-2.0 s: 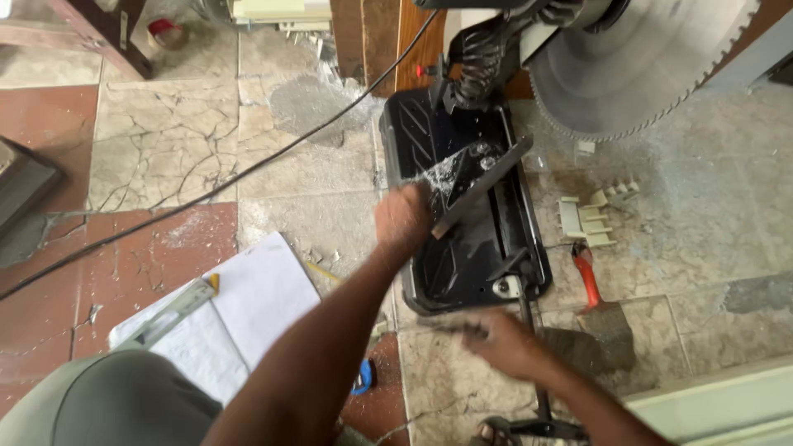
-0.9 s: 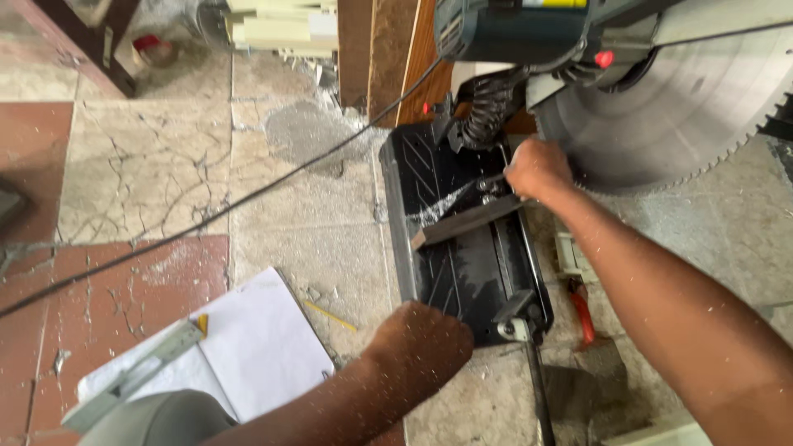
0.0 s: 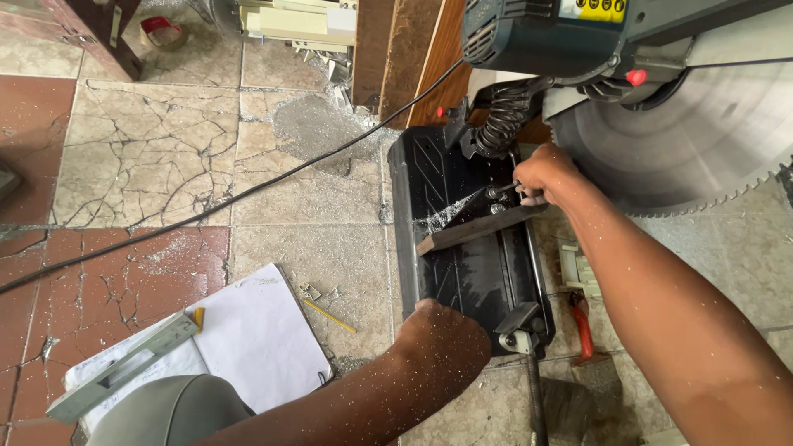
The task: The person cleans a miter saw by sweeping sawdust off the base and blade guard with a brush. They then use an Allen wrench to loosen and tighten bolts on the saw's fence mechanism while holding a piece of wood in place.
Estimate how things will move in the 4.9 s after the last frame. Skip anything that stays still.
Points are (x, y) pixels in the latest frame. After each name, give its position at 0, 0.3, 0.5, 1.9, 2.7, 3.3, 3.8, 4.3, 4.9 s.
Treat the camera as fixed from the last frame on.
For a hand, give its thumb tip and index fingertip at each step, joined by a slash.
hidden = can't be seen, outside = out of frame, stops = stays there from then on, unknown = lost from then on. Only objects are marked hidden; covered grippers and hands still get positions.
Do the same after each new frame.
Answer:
black Allen wrench: (506, 188) (506, 187) (501, 171) (510, 193) (496, 197) (465, 339) (415, 346) (379, 334) (379, 334)
metal saw fence: (481, 227) (481, 227) (481, 227) (481, 227) (481, 227) (508, 234) (481, 239) (503, 234) (532, 259)
left hand: (447, 378)/(438, 366) (449, 376)/(438, 364) (454, 380)/(446, 360) (488, 381)/(478, 342) (479, 384)/(477, 343) (431, 292)/(427, 278) (405, 331)/(403, 302) (459, 328)/(441, 258) (514, 358)/(507, 316)
right hand: (516, 177)/(519, 180) (522, 176)/(518, 176) (516, 171)/(522, 168) (520, 180)/(520, 190) (521, 184)/(504, 193) (476, 337)/(478, 326) outside outside outside

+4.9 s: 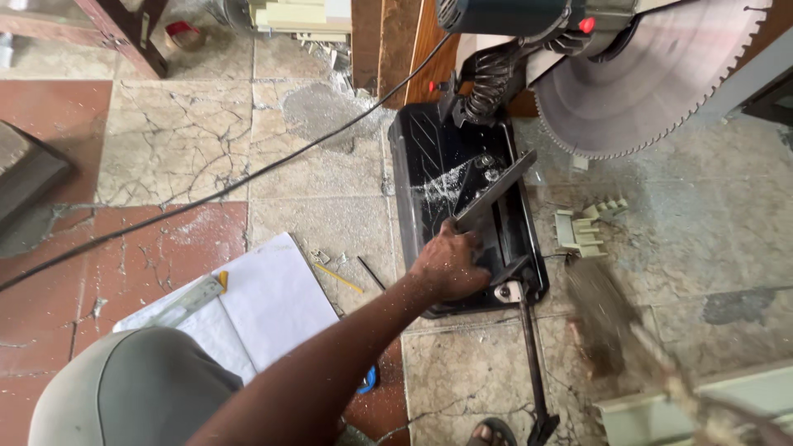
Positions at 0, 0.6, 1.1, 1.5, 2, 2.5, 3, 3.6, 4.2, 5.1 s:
wooden-handled brush: (638, 337) (451, 136) (473, 125) (422, 94) (403, 123) (438, 124) (491, 125) (414, 130) (464, 250) (451, 223)
metal saw fence: (493, 192) (434, 177) stops
left hand: (478, 276)/(476, 245) (421, 316)/(420, 287) (437, 355)/(447, 293) (446, 367)/(455, 312) (434, 355)/(444, 308) (435, 331)/(431, 295) (431, 322)/(443, 276) (435, 371)/(451, 347) (454, 402)/(460, 386) (449, 390)/(453, 382)
right hand: (624, 382)/(616, 363) (475, 123)/(471, 119) (503, 124)/(502, 119) (457, 101)/(452, 93) (424, 124)/(424, 119) (469, 130)/(472, 127) (498, 118)/(504, 106) (451, 118)/(448, 116) (508, 249)/(511, 237) (495, 228)/(490, 223)

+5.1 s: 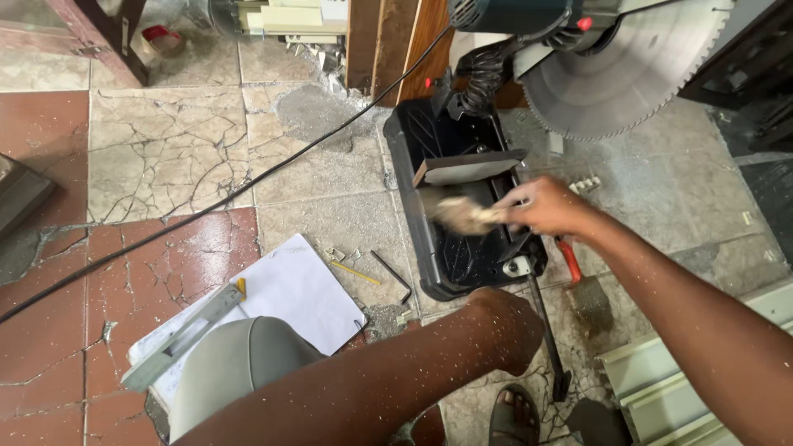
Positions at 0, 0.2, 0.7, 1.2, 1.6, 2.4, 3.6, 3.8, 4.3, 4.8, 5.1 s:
wooden-handled brush: (468, 214) (467, 197) (554, 214) (608, 220) (465, 209) (473, 136) (463, 117) (452, 173) (435, 141) (432, 252) (489, 189)
left hand: (507, 361)/(504, 356) (501, 281)/(497, 264) (426, 212)/(422, 188) (412, 216)/(402, 197) (399, 210)/(386, 193) (485, 303)/(480, 272) (523, 328)/(510, 316) unknown
right hand: (511, 215)/(504, 212) (507, 223)/(502, 219) (609, 217)/(601, 206) (652, 224)/(653, 223) (499, 213)/(494, 209) (504, 124)/(502, 120) (487, 123)/(481, 115) (481, 163)/(473, 155) (475, 122)/(466, 117) (445, 234)/(447, 236) (520, 180)/(521, 171)

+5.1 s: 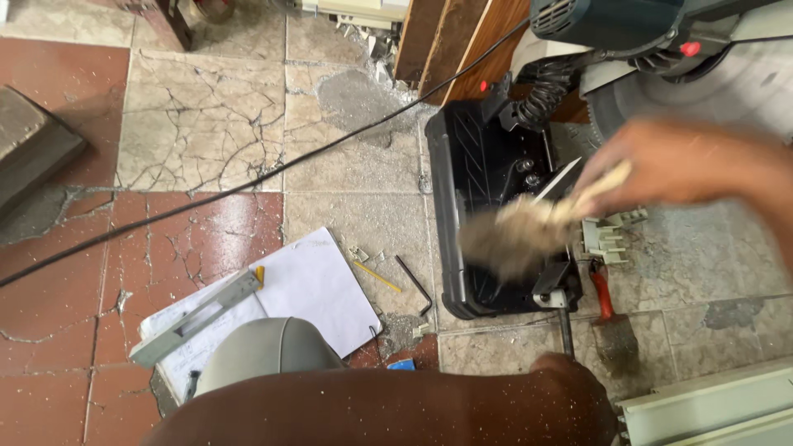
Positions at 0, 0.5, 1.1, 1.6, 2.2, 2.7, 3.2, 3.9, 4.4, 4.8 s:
wooden-handled brush: (540, 223) (480, 225) (490, 165) (536, 113) (505, 121) (516, 126) (515, 130) (535, 146) (510, 118) (532, 130)
metal saw fence: (555, 183) (555, 183) (555, 183) (529, 191) (509, 180) stops
left hand: (566, 437)/(563, 413) (564, 425)/(562, 401) (530, 345)/(541, 318) (478, 251)/(476, 212) (489, 281)/(487, 253) (501, 295)/(509, 265) (495, 288)/(499, 262) stops
right hand: (580, 219)/(580, 206) (517, 202)/(506, 205) (543, 164)/(534, 150) (587, 135)/(589, 123) (559, 130)/(547, 120) (565, 135)/(561, 118) (547, 143)/(548, 133) (571, 154)/(566, 145) (553, 139)/(549, 127) (565, 141)/(561, 133)

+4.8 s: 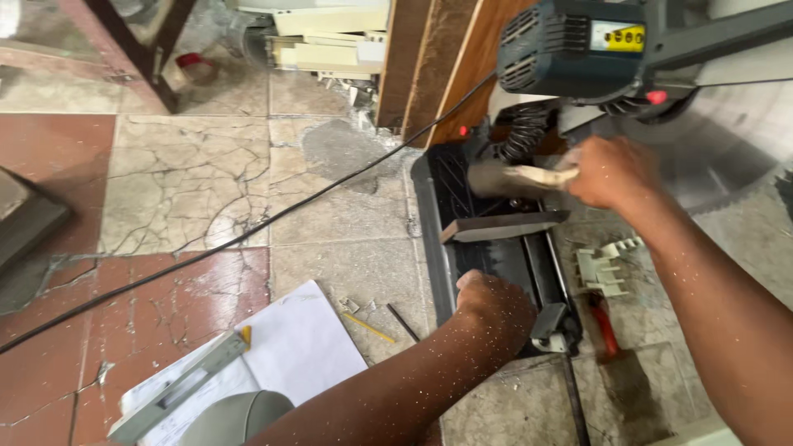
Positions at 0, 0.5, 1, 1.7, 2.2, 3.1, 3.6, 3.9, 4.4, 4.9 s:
wooden-handled brush: (523, 178) (499, 261) (482, 274) (607, 316) (705, 380) (581, 154) (520, 185) (515, 180) (493, 170) (518, 178)
metal saw fence: (503, 227) (503, 227) (503, 227) (503, 227) (503, 227) (511, 230) (507, 227) (511, 233) (493, 227) (493, 198)
left hand: (496, 347)/(499, 322) (494, 373)/(496, 348) (518, 405)/(509, 381) (432, 307)/(406, 300) (426, 306)/(417, 284) (491, 273)/(462, 221) (509, 279)/(472, 221) (522, 305)/(493, 252) (488, 279)/(465, 244) (473, 305)/(437, 262)
right hand: (557, 189)/(552, 180) (547, 273)/(537, 260) (554, 291)/(541, 276) (668, 363)/(650, 335) (765, 386)/(781, 386) (651, 174)/(645, 149) (556, 178)/(554, 172) (563, 174)/(547, 168) (534, 182)/(530, 169) (563, 179)/(564, 171)

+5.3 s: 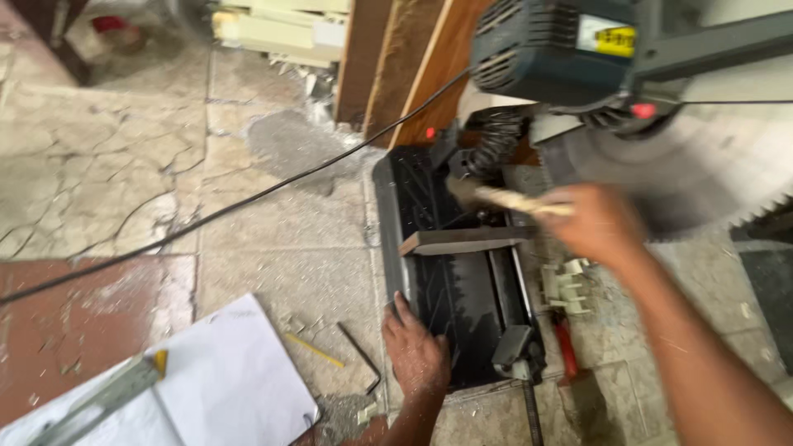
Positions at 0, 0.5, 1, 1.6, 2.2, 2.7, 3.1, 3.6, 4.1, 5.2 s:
wooden-handled brush: (506, 199) (492, 213) (506, 197) (444, 141) (406, 195) (493, 193) (368, 187) (527, 319) outside (455, 301)
metal saw fence: (467, 240) (467, 240) (467, 240) (467, 240) (467, 240) (467, 240) (467, 240) (467, 240) (496, 285) (477, 304)
left hand: (439, 339)/(393, 294) (431, 344)/(396, 292) (431, 350)/(394, 295) (434, 348)/(397, 295) (434, 353)/(395, 297) (433, 349)/(396, 293) (431, 351)/(399, 297) (389, 318)/(349, 288) (419, 263)/(384, 221) (340, 234)/(310, 214)
right hand: (539, 218)/(537, 206) (531, 220)/(523, 210) (543, 206)/(546, 198) (471, 166)/(467, 155) (461, 198)/(452, 187) (499, 191)/(505, 191) (453, 231)/(441, 202) (562, 352)/(551, 337) outside (500, 276)/(493, 265)

